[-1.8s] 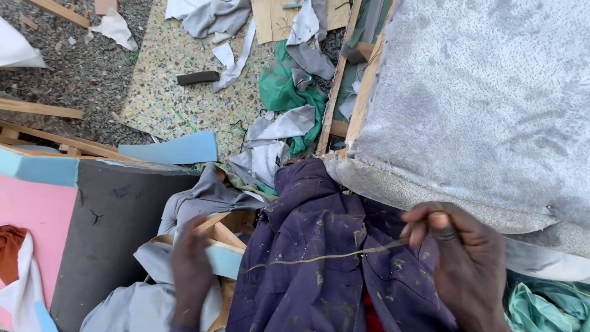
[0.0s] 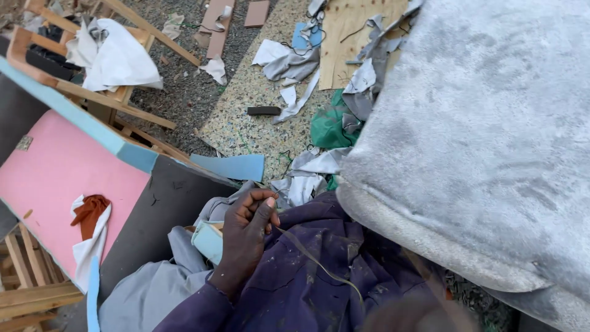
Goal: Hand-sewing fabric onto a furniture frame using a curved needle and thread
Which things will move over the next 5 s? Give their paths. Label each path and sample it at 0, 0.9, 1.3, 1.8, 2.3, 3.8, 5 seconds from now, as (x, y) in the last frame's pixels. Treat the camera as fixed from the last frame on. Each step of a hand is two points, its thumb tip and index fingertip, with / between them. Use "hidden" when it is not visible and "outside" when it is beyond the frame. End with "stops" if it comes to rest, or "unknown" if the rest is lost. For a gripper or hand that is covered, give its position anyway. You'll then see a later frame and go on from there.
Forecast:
curved metal needle: (275, 208) (336, 221) (385, 246) (449, 264) (345, 199) (346, 189) (348, 191)
yellowish sewing thread: (332, 275) (382, 220) (288, 222) (307, 226) (427, 229) (338, 219) (336, 248)
left hand: (270, 200)/(277, 196) (315, 210)/(326, 213) (373, 235)/(376, 230) (430, 251)/(437, 243) (328, 197)/(336, 196) (331, 192)/(336, 191) (329, 197)/(325, 198)

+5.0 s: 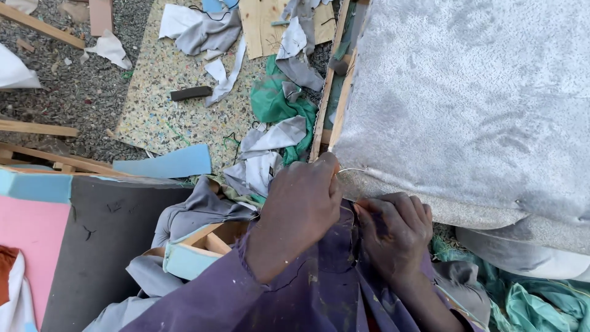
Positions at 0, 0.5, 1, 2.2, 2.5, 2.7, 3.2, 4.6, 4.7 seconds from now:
curved metal needle: (350, 170) (361, 168) (367, 175) hidden hidden (359, 162) hidden (355, 177) (356, 177)
yellowish sewing thread: (354, 231) (353, 213) (371, 224) (298, 256) (320, 257) (362, 235) (359, 250) (341, 237) (339, 238)
left hand: (332, 181)/(327, 183) (338, 178)/(339, 175) (342, 179)/(331, 175) (153, 273)/(161, 270) (252, 217)/(266, 212) (353, 178)/(364, 161) (353, 200)/(365, 200) (345, 181)/(342, 187) (348, 181)/(341, 190)
right hand: (357, 202)/(361, 202) (358, 205)/(363, 203) (445, 154)/(429, 171) (360, 210)/(340, 209) (361, 244)/(344, 240) (370, 245)/(354, 239) (366, 247)/(372, 226) (359, 205)/(365, 210) (360, 204)/(365, 210)

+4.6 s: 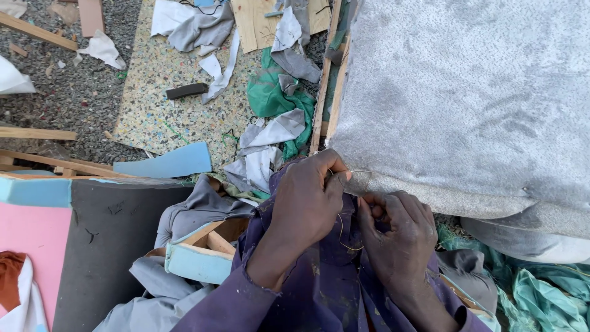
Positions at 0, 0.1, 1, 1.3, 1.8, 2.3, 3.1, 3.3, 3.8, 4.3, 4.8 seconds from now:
curved metal needle: (356, 171) (356, 170) (358, 170) (374, 172) hidden hidden (364, 172) (363, 168) (360, 167) (374, 172) (354, 168)
yellowish sewing thread: (343, 232) (341, 234) (353, 235) (354, 235) (355, 230) (329, 202) (388, 220) (384, 220) (377, 218) (367, 215) (351, 235)
left hand: (346, 175)/(343, 181) (349, 174)/(342, 184) (341, 179)/(345, 183) (350, 173)/(350, 168) (366, 177)/(382, 170) (275, 236)/(292, 233) (351, 187)/(349, 179) (350, 178)/(350, 179) (347, 177)/(351, 181) (367, 174)/(362, 177) (340, 181)/(337, 184)
right hand: (361, 199)/(367, 203) (361, 198)/(367, 204) (437, 171)/(424, 167) (398, 163)/(404, 182) (386, 189)/(408, 215) (373, 225)/(354, 205) (395, 248)/(378, 247) (389, 252)/(373, 250) (381, 253)/(365, 249) (367, 247)/(351, 244) (384, 220)/(386, 202)

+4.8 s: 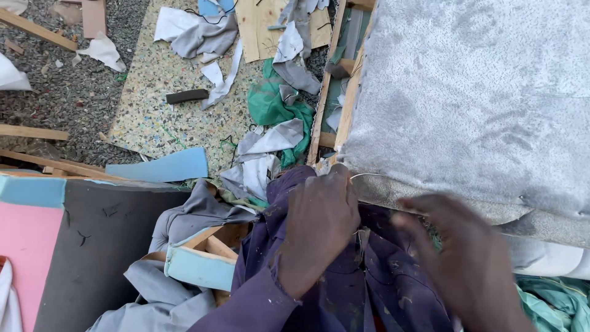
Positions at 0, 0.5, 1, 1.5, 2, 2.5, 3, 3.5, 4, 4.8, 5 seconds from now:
curved metal needle: (365, 174) (374, 173) (372, 171) (380, 173) (385, 176) (374, 173) (374, 170) (386, 170) (374, 170) (388, 170) (379, 173)
yellowish sewing thread: (361, 238) (381, 198) (365, 239) (367, 222) (373, 208) (379, 194) (361, 217) (344, 236) (346, 232) (344, 228) (345, 237)
left hand: (351, 186)/(348, 188) (363, 181)/(357, 183) (357, 182)/(356, 184) (373, 177)/(371, 184) (383, 178)/(386, 174) (357, 180)/(355, 183) (363, 173)/(359, 176) (366, 169)/(370, 171) (352, 172)/(354, 179) (370, 166)/(368, 163) (365, 174)/(355, 181)
right hand: (394, 224)/(395, 207) (406, 187)/(407, 181) (387, 195)/(395, 195) (424, 195)/(450, 187) (408, 159)/(403, 156) (401, 172)/(400, 161) (402, 165)/(394, 165) (398, 155)/(392, 170) (396, 168)/(388, 171) (401, 162)/(390, 168) (400, 172)/(392, 171)

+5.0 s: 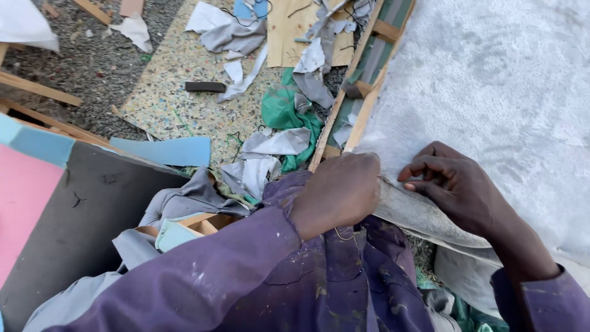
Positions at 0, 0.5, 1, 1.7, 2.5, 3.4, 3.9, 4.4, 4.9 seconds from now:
curved metal needle: (387, 181) (390, 178) (385, 181) (394, 185) hidden hidden hidden (430, 236) (396, 217)
yellowish sewing thread: (345, 234) (345, 226) (345, 222) (347, 224) hidden (346, 223) (350, 228) (361, 227) (354, 224)
left hand: (373, 180)/(363, 185) (365, 168)/(367, 174) (365, 165)/(368, 170) (380, 178)/(377, 175) (394, 169)/(386, 182) (390, 183)/(388, 179) (406, 169)/(408, 173) (420, 222)/(416, 214) (403, 209)/(400, 196)
right hand: (406, 183)/(399, 182) (401, 189)/(396, 179) (399, 189)/(397, 179) (401, 186)/(403, 180) (397, 189)/(402, 181) (402, 193)/(405, 198) (393, 199)/(410, 217) (432, 246)/(434, 271) (401, 209)/(400, 233)

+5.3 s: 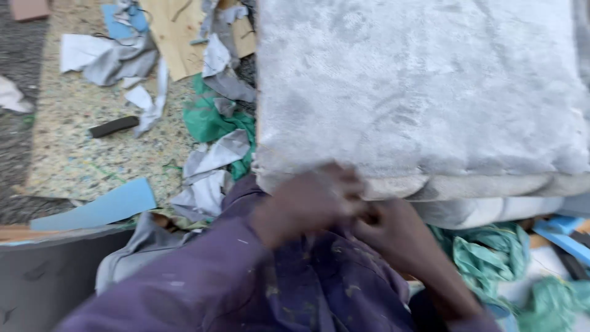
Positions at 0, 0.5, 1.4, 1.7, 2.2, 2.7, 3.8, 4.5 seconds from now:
curved metal needle: (237, 258) (151, 316) (291, 173) (292, 175) (306, 178) (324, 184) hidden (301, 172)
yellowish sewing thread: (270, 235) (251, 247) (307, 234) (306, 234) (299, 241) (302, 235) (247, 256) (317, 229)
left hand: (354, 213)/(364, 204) (131, 303)/(138, 300) (278, 182)/(280, 190) (278, 187)/(281, 200) (297, 183)/(305, 184) (288, 186)/(293, 183) outside (283, 182)/(286, 187)
right hand: (356, 222)/(371, 233) (297, 210)/(279, 202) (324, 241)/(312, 233) (322, 239)/(309, 232) (312, 238)/(303, 240) (366, 166)/(364, 183) (292, 212)/(273, 202) (331, 238)/(317, 239)

